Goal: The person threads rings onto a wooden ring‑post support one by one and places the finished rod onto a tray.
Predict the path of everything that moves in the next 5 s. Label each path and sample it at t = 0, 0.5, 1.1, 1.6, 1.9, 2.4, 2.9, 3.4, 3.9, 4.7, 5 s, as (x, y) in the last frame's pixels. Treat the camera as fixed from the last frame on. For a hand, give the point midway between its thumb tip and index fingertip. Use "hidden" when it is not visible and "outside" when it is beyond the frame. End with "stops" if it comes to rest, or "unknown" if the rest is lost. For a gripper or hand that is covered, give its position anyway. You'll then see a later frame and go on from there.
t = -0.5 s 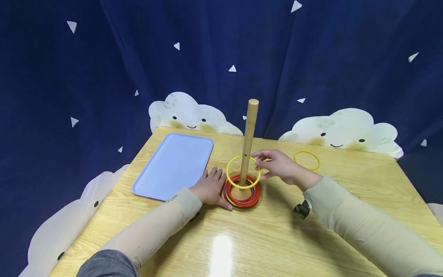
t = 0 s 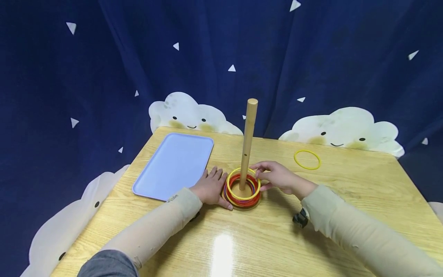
yellow plastic ring: (307, 160) (307, 160) (307, 160) (307, 160) (307, 160) (307, 160) (307, 160) (307, 160) (310, 160) (303, 133) (293, 108)
right hand: (255, 172) (257, 175) (270, 159) (299, 141) (315, 141) (328, 145) (325, 156) (321, 162) (321, 162) (317, 132) (310, 109)

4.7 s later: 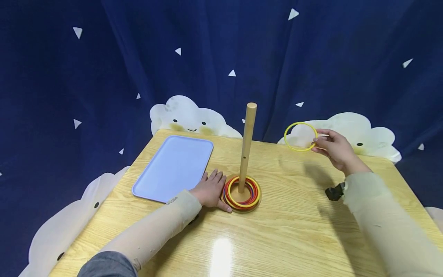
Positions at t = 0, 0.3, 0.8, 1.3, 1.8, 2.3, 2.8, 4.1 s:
yellow plastic ring: (301, 136) (292, 111) (273, 100) (256, 112) (246, 143) (244, 177) (245, 187) (244, 190)
right hand: (315, 136) (308, 114) (292, 101) (276, 109) (263, 138) (257, 169) (257, 177) (257, 175)

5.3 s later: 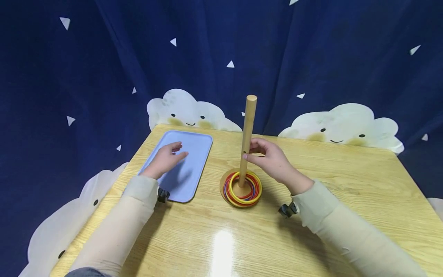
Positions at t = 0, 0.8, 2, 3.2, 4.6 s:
yellow plastic ring: (245, 189) (245, 189) (245, 189) (269, 168) (270, 181)
yellow plastic ring: (244, 187) (244, 187) (244, 187) (270, 167) (271, 179)
wooden ring post with stacked rings: (244, 155) (244, 155) (246, 154) (276, 128) (272, 145)
light blue tray: (176, 165) (176, 165) (176, 166) (241, 183) (265, 190)
left hand: (186, 147) (147, 157) (149, 166) (209, 180) (231, 186)
right hand: (245, 152) (246, 152) (247, 150) (277, 123) (274, 141)

